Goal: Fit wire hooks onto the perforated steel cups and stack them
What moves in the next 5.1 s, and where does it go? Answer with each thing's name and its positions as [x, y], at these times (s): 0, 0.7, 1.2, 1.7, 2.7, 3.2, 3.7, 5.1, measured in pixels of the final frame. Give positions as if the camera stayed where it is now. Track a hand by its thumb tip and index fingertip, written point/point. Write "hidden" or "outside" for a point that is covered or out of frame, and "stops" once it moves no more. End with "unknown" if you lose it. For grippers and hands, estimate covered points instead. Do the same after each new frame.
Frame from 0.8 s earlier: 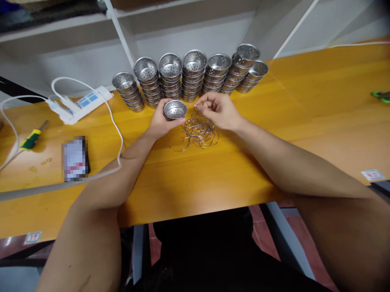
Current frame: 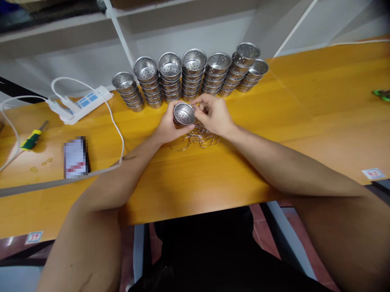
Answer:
curved wire hook: [192, 106] [188, 112] [186, 117] [186, 117] [187, 117] stops
right hand: [186, 108]/[188, 108] [184, 113]/[185, 113] [185, 120]/[188, 117] [187, 120]/[190, 116] [187, 123]/[188, 107] [188, 121]/[186, 113] [187, 120]/[184, 119] [187, 124]/[187, 119]

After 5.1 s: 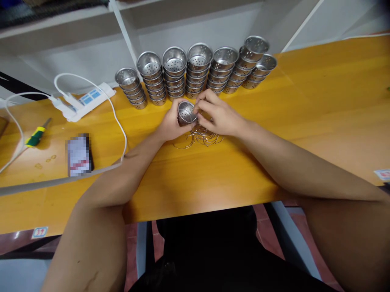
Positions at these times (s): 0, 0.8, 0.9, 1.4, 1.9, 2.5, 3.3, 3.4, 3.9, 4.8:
right hand: [190, 121]/[190, 116] [195, 116]/[187, 114] [194, 116]/[188, 113] [196, 119]/[188, 117] [196, 123]/[186, 121] [190, 120]/[181, 115] [187, 122]/[183, 122] [187, 121]/[184, 121] [193, 119]/[189, 122] [187, 132]/[182, 99]

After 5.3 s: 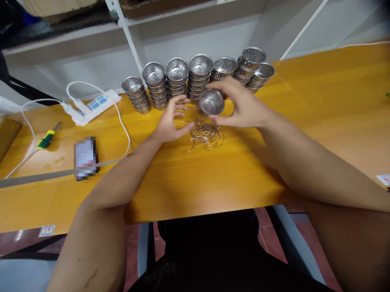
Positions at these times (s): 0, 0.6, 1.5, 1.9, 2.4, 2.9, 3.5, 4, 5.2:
perforated steel cup: [211, 102] [266, 104] [257, 108] stops
perforated steel cup: [132, 85] [133, 87] [129, 90] [125, 85] [142, 75] [184, 118] [185, 118] [190, 120] [189, 118]
curved wire hook: hidden hidden hidden hidden hidden [203, 134] [214, 121] [209, 110] [211, 113]
left hand: [193, 127]/[184, 96] [144, 92]/[123, 77] [142, 94]/[132, 97] [137, 88]/[119, 80] [163, 90]/[135, 64] [196, 127]/[186, 111] [195, 127]/[187, 111] [194, 136]/[201, 114] [198, 135]/[197, 109]
right hand: [206, 123]/[201, 92] [255, 118]/[259, 98] [243, 119]/[251, 101] [247, 111]/[255, 93] [207, 141]/[200, 122] [206, 138]/[201, 139] [217, 123]/[213, 122] [211, 104]/[209, 107] [214, 107]/[212, 111]

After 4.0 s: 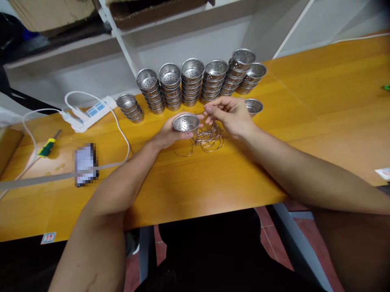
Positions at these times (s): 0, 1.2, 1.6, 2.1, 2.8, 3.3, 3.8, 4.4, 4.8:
perforated steel cup: [186, 123] [185, 121] [188, 122] [191, 123] [186, 121] [189, 123] [192, 126] [193, 126] [186, 123]
curved wire hook: [203, 113] [205, 116] [201, 116] [202, 116] [203, 115] [200, 117] [200, 118] [197, 120] [195, 121]
left hand: [190, 139]/[196, 116] [194, 137]/[193, 112] [198, 138]/[193, 111] [201, 140]/[195, 113] [198, 134]/[187, 111] [199, 140]/[188, 113] [203, 144]/[192, 117] [207, 141]/[193, 118] [196, 127]/[190, 120]
right hand: [204, 107]/[204, 110] [208, 110]/[207, 113] [198, 126]/[196, 116] [196, 121]/[197, 118] [203, 116]/[201, 116] [194, 120]/[195, 119] [197, 121]/[196, 122] [196, 123]/[194, 120] [197, 125]/[193, 121]

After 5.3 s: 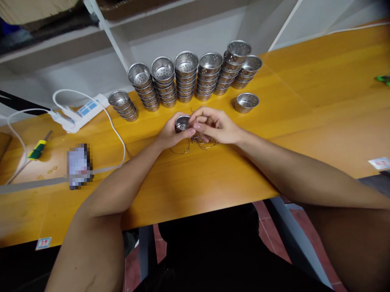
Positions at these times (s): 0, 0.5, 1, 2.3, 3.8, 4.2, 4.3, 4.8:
perforated steel cup: [183, 124] [186, 123] [186, 124] [183, 120] hidden [270, 81] [256, 87] [251, 95]
left hand: [195, 132]/[189, 122] [197, 138]/[189, 118] [197, 136]/[188, 118] [194, 130]/[184, 113] [189, 128]/[182, 106] [188, 128]/[185, 111] stops
right hand: [192, 132]/[192, 124] [189, 132]/[195, 128] [188, 130]/[194, 127] [192, 126]/[187, 118] unknown

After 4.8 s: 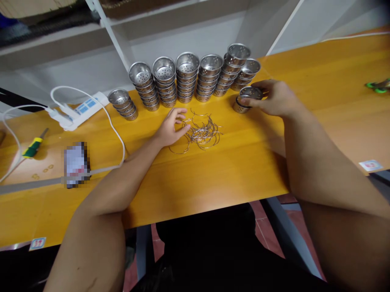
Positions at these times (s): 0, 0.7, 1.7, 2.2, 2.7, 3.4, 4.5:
perforated steel cup: [118, 98] [117, 97] [102, 84] [174, 109] [174, 113] [172, 113] [178, 114]
curved wire hook: hidden hidden hidden hidden [202, 126] [203, 115] [205, 113]
left hand: [188, 128]/[185, 113] [160, 97]/[144, 68] [118, 82]/[93, 73] [181, 123]/[173, 98] [181, 125]/[170, 105] [183, 124]/[172, 105] [181, 126]/[176, 107]
right hand: [241, 104]/[244, 93] [249, 90]/[252, 76] [244, 90]/[245, 79] [198, 133]/[196, 136] [204, 128]/[203, 129] [204, 118]/[203, 116] [207, 115]/[203, 113]

